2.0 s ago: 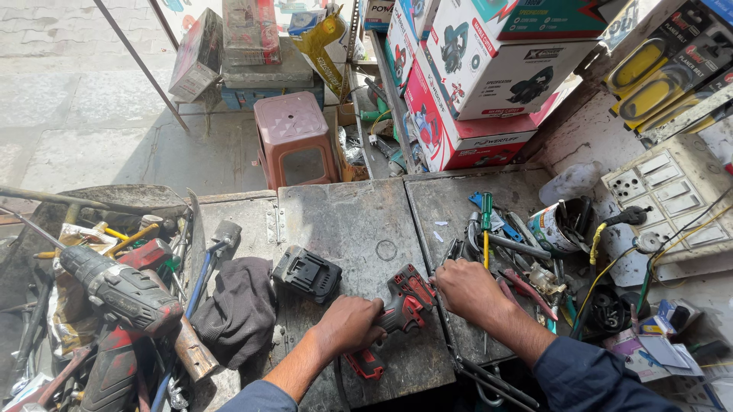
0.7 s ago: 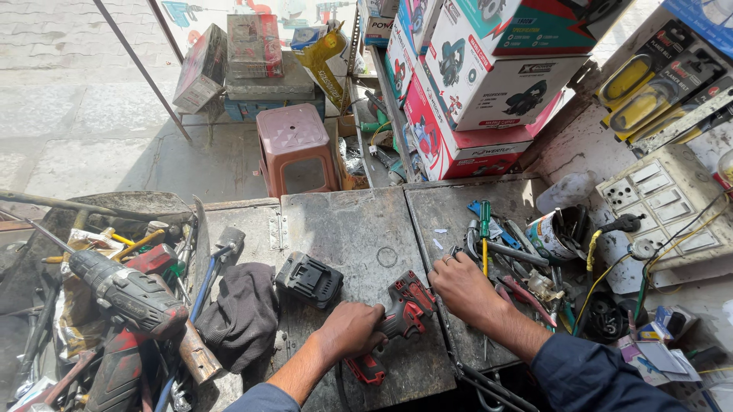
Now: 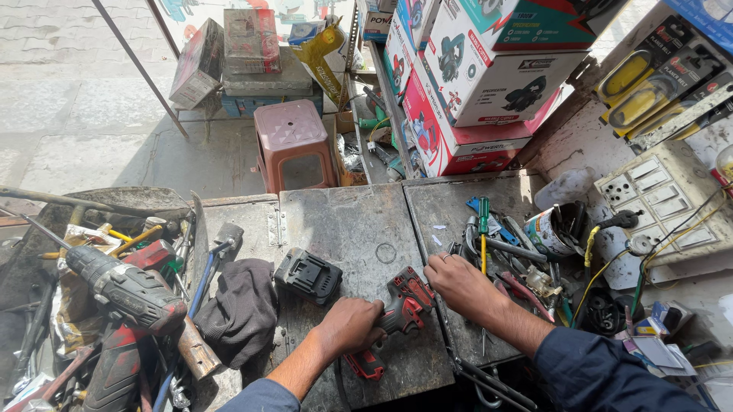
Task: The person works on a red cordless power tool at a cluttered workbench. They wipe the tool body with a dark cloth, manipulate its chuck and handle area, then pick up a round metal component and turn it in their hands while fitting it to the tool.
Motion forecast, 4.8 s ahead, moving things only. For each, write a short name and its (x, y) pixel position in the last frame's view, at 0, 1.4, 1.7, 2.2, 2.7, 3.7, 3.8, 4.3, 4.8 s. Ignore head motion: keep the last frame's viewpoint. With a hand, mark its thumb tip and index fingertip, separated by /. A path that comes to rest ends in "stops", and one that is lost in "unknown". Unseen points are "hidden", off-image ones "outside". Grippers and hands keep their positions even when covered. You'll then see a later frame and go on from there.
right hand: (448, 282)/(439, 279) (447, 283)/(445, 283) (447, 290)/(438, 280) (449, 282)/(450, 283) (442, 292)/(443, 282) (437, 287)/(446, 283) (452, 281)/(449, 278) (416, 280)/(413, 276) (413, 277)/(417, 277)

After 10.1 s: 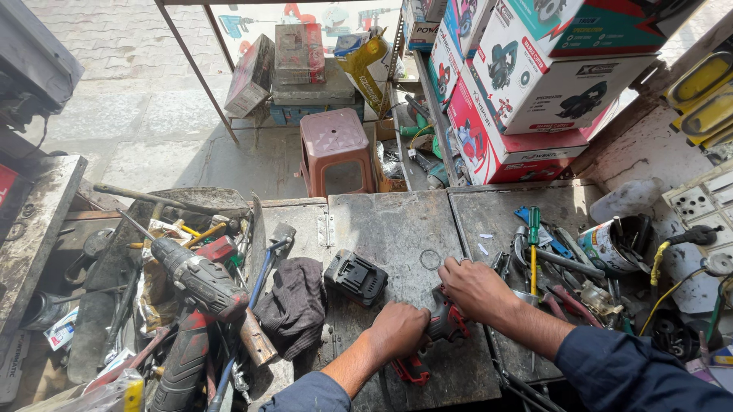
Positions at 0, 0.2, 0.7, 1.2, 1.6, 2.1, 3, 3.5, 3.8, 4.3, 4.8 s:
small blue-handled screwdriver: hidden hidden hidden hidden hidden hidden hidden (484, 300) (470, 272) hidden hidden
right hand: (451, 294)/(452, 280) (455, 283)/(458, 279) (459, 287)/(464, 284) (454, 284)/(459, 282) (458, 286)/(463, 285) (460, 287)/(456, 277) (455, 282)/(460, 283) (474, 273)/(476, 266) (492, 276)/(477, 266) (477, 272)/(467, 264) (472, 281)/(471, 268)

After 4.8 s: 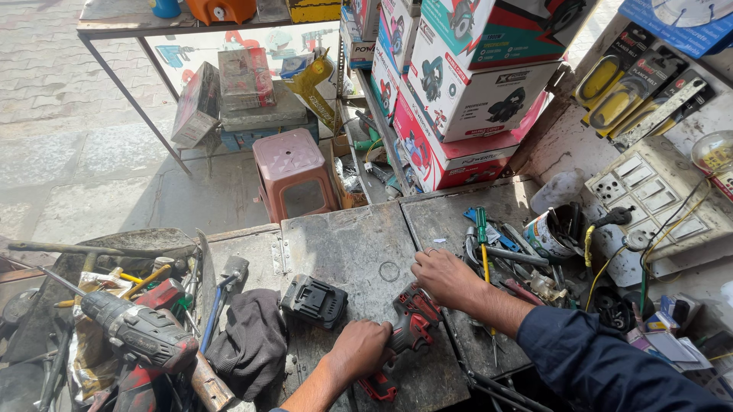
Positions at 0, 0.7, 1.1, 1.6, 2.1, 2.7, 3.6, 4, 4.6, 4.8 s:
left hand: (392, 358)/(378, 339) (392, 358)/(379, 341) (381, 318)/(370, 309) (342, 266)/(341, 262) (320, 252)/(343, 264) (340, 260)/(355, 270) (363, 281)/(361, 281) stops
right hand: (427, 288)/(425, 276) (430, 287)/(429, 280) (431, 284)/(421, 272) (424, 275)/(411, 251) (425, 273)/(412, 259) (429, 273)/(418, 257) (423, 277)/(411, 260) (419, 276)/(413, 266) (423, 277)/(413, 261) (423, 271)/(415, 248)

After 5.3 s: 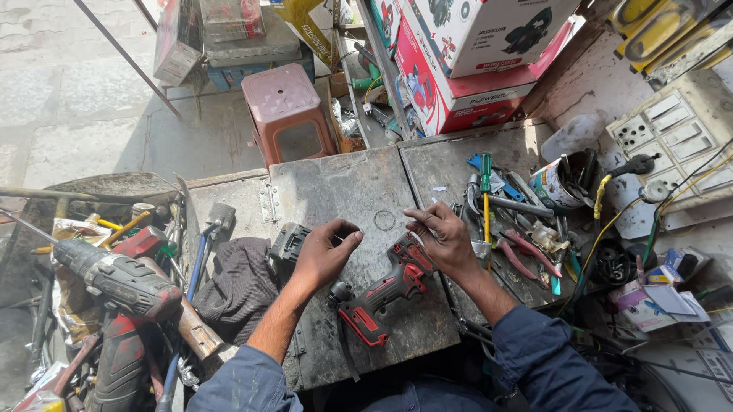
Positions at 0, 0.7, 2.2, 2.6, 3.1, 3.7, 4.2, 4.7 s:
left hand: (358, 237)/(355, 235) (376, 261)/(371, 247) (373, 261)/(366, 244) (371, 260)/(365, 243) (376, 284)/(373, 269) (370, 297)/(375, 282) stops

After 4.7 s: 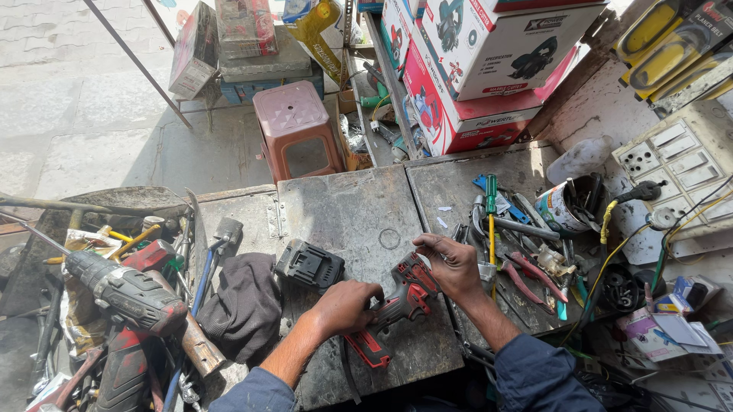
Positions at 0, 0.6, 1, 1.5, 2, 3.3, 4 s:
small blue-handled screwdriver: (420, 248) (421, 250) (427, 246) (423, 247) (427, 248) (444, 264) (442, 263)
right hand: (426, 250)/(416, 240) (427, 252)/(415, 241) (426, 249)/(421, 236) (422, 249)/(412, 227) (423, 251)/(418, 240) (451, 268)/(439, 251) (448, 263)/(440, 243)

